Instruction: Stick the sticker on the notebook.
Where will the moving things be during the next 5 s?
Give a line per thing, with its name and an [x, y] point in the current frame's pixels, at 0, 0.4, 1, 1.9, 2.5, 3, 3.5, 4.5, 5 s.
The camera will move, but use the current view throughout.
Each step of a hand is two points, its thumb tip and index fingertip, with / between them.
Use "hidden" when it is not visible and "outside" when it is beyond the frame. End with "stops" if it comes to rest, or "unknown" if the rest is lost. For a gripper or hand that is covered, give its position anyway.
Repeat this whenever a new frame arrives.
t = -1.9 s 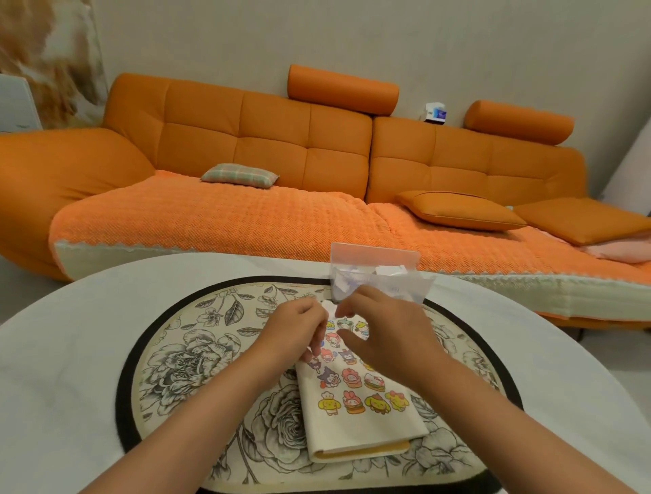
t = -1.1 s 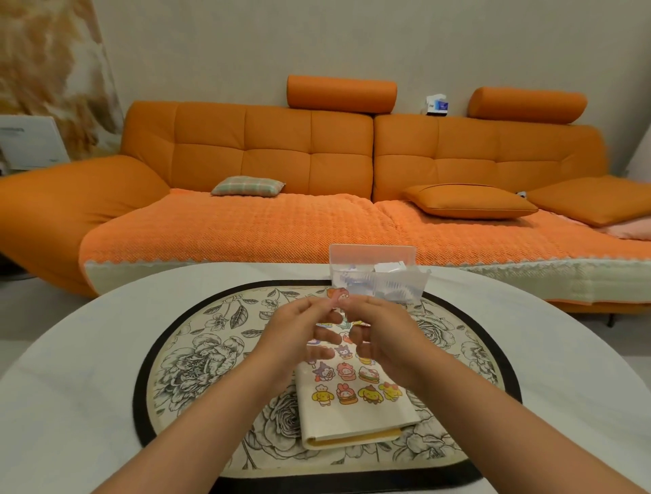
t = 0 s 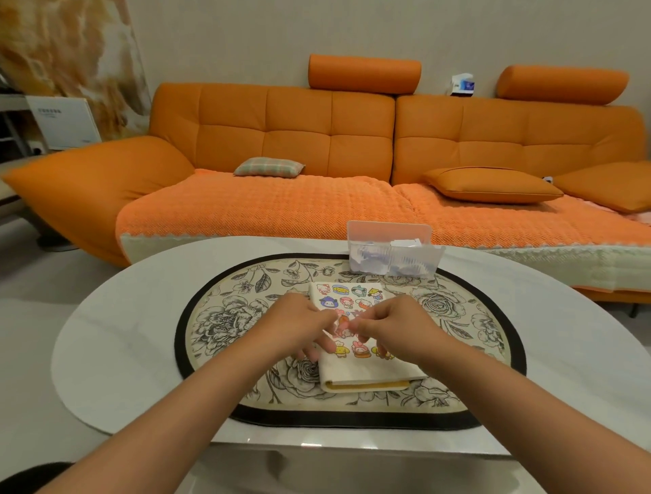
pink hooded character sticker: [343, 326] [346, 367] [340, 372] [340, 377] [338, 377] [338, 378] [341, 372] stops
white and lilac character sticker: hidden hidden hidden [282, 333] [282, 333] [282, 333] [280, 331] [275, 328] [279, 300]
left hand: [334, 311]/[336, 328] [338, 332]/[345, 323] [336, 340]/[345, 323] [333, 371]/[337, 366] [315, 397]/[349, 389] [324, 392]/[337, 374] [314, 354]/[327, 331] [277, 331]/[281, 320] [276, 295]/[281, 306]
right hand: [343, 323]/[353, 335] [342, 358]/[358, 373] [332, 363]/[354, 377] [359, 390]/[344, 383] [359, 390]/[335, 374] [364, 398]/[344, 387] [348, 357]/[336, 353] [280, 327]/[288, 333] [290, 300]/[290, 299]

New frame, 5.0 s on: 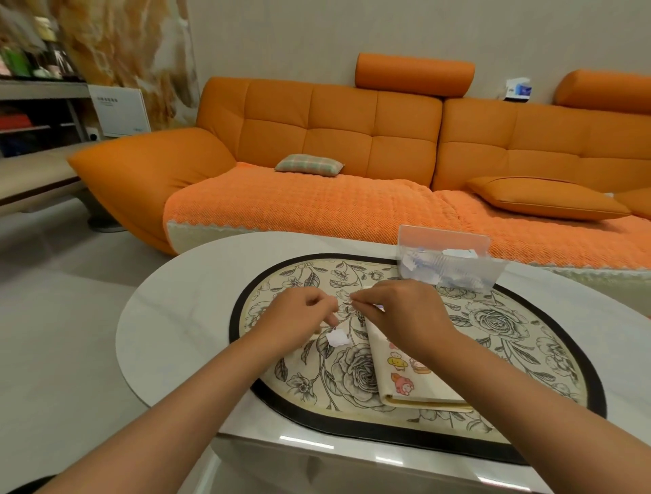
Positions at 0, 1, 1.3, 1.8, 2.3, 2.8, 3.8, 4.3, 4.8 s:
white and lilac character sticker: [343, 303] [419, 293] [428, 285] [425, 270] [424, 271] [421, 273] [425, 273] stops
left hand: [337, 296]/[341, 308] [414, 285]/[410, 289] [420, 283]/[419, 287] [416, 270]/[421, 276] [422, 267]/[417, 271] [413, 268]/[412, 270] [417, 274]/[418, 282] [415, 270]/[417, 277] [419, 274]/[420, 280]
right hand: [351, 303]/[350, 302] [416, 287]/[416, 290] [425, 281]/[423, 288] [418, 270]/[425, 278] [424, 266]/[420, 278] [423, 263]/[418, 279] [423, 270]/[420, 287] [423, 266]/[423, 281] [424, 272]/[417, 284]

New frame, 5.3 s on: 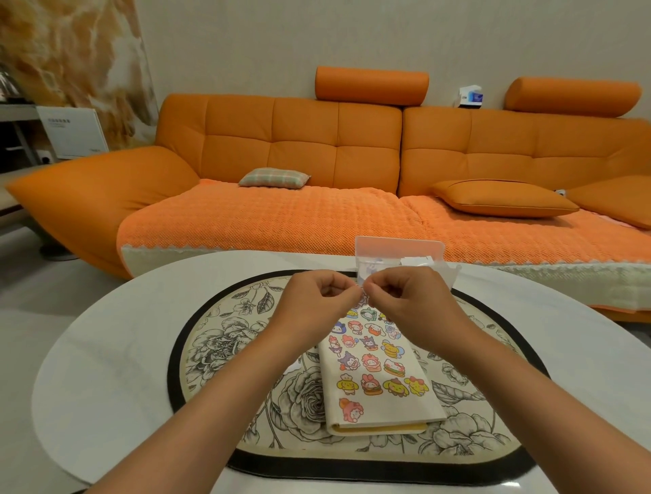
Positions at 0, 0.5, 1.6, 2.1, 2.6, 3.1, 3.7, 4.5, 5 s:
white and lilac character sticker: [363, 293] [365, 291] [360, 295] [350, 298] [321, 287] [337, 297] [369, 327] [373, 327] [385, 332]
white sticker backing paper: hidden hidden hidden [353, 291] [372, 240] hidden hidden hidden hidden
left hand: [362, 288]/[361, 293] [360, 282]/[347, 279] [357, 286]/[361, 297] [348, 294]/[346, 300] [317, 282]/[318, 288] [335, 301]/[329, 305] [374, 331]/[364, 315] [364, 318]/[368, 331] [361, 333]/[358, 323]
right hand: [366, 284]/[361, 298] [368, 277]/[364, 295] [364, 284]/[359, 294] [356, 289]/[353, 302] [373, 240]/[374, 240] [341, 279]/[345, 308] [369, 326]/[375, 343] [379, 323]/[381, 333] [395, 329]/[396, 341]

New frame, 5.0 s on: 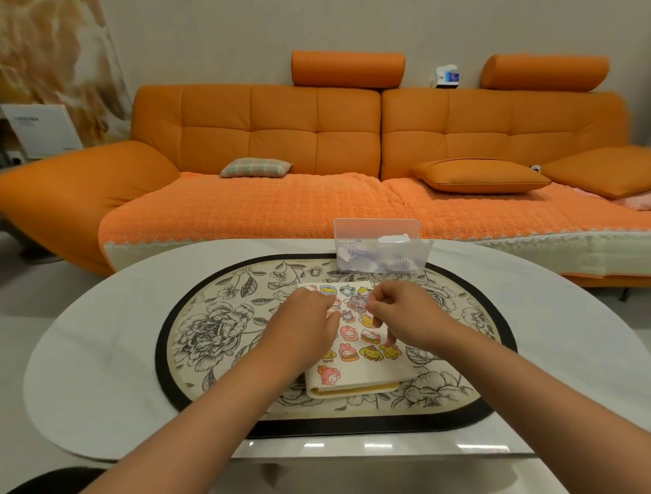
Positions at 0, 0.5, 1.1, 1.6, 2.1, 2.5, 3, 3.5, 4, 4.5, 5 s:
white and lilac character sticker: [359, 304] [347, 355] [352, 367] [351, 373] [352, 375] [352, 374] stops
pink and blue character sticker: [270, 340] [270, 340] [270, 340] [270, 340] [270, 340] [270, 340] [270, 340] [270, 340] [270, 340] [262, 328] [296, 299]
left hand: [336, 306]/[335, 298] [339, 332]/[339, 302] [346, 343]/[342, 304] [352, 358]/[349, 309] [346, 380]/[362, 359] [346, 388]/[345, 379] [345, 388]/[362, 385] [320, 341]/[331, 325] [264, 335]/[272, 318] [261, 331]/[264, 316] [286, 295]/[290, 290]
right hand: [368, 301]/[369, 312] [346, 351]/[359, 364] [350, 361]/[367, 373] [350, 365]/[373, 351] [369, 382]/[355, 375] [375, 384]/[351, 367] [373, 385]/[359, 378] [350, 355]/[341, 348] [268, 339]/[264, 321] [265, 321]/[273, 329] [322, 298]/[320, 297]

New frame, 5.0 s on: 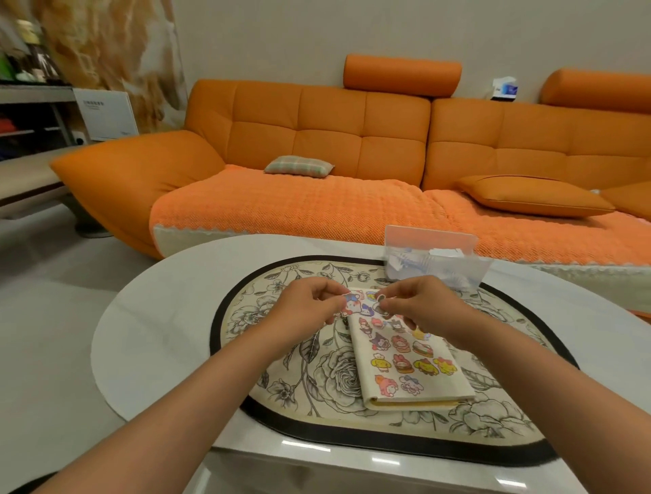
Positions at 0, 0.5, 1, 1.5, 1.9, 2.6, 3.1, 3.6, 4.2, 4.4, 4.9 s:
pink and blue character sticker: [355, 303] [404, 287] [411, 291] [410, 291] [411, 300] [405, 280] [399, 280] [402, 280] [401, 278] [405, 279] [406, 282]
left hand: [345, 297]/[349, 293] [396, 288]/[395, 288] [410, 295]/[408, 294] [406, 291]/[403, 292] [406, 294]/[411, 298] [404, 277]/[406, 277] [398, 276]/[400, 279] [402, 276]/[402, 278] [405, 272]/[404, 273] [403, 274]/[398, 271] [403, 279]/[407, 289]
right hand: [380, 305]/[378, 303] [414, 285]/[406, 296] [414, 302]/[412, 299] [416, 290]/[416, 300] [413, 294]/[414, 300] [414, 272]/[412, 284] [410, 274]/[405, 288] [412, 271]/[410, 292] [411, 272]/[407, 289] [413, 269]/[405, 282] [410, 275]/[404, 286]

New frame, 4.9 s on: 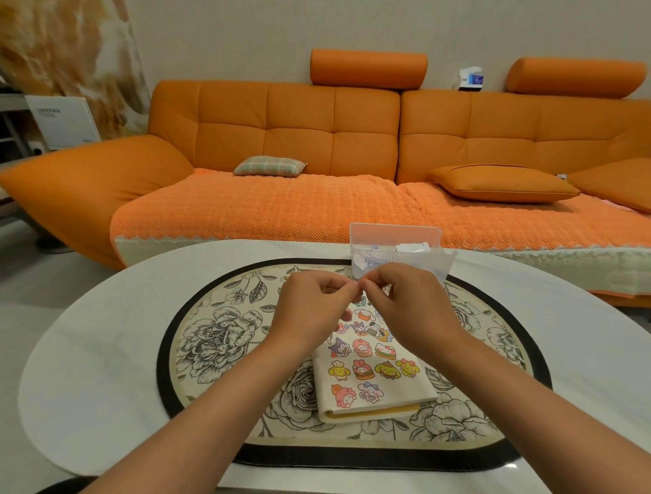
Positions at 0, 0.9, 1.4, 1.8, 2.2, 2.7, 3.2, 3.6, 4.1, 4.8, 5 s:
left hand: [356, 282]/[360, 293] [357, 282]/[364, 290] [354, 289]/[359, 296] [354, 286]/[361, 293] [351, 276]/[350, 273] [361, 287]/[360, 290] [353, 277]/[353, 279] [355, 279]/[354, 279] [355, 276]/[355, 278] [360, 282]/[357, 279] [358, 280]/[358, 282]
right hand: [363, 277]/[358, 289] [368, 276]/[363, 290] [359, 282]/[356, 291] [364, 279]/[357, 293] [367, 276]/[366, 297] [365, 285]/[362, 303] [366, 274]/[363, 293] [366, 277]/[364, 294] [366, 278]/[359, 288] [368, 280]/[368, 303] [369, 275]/[366, 295]

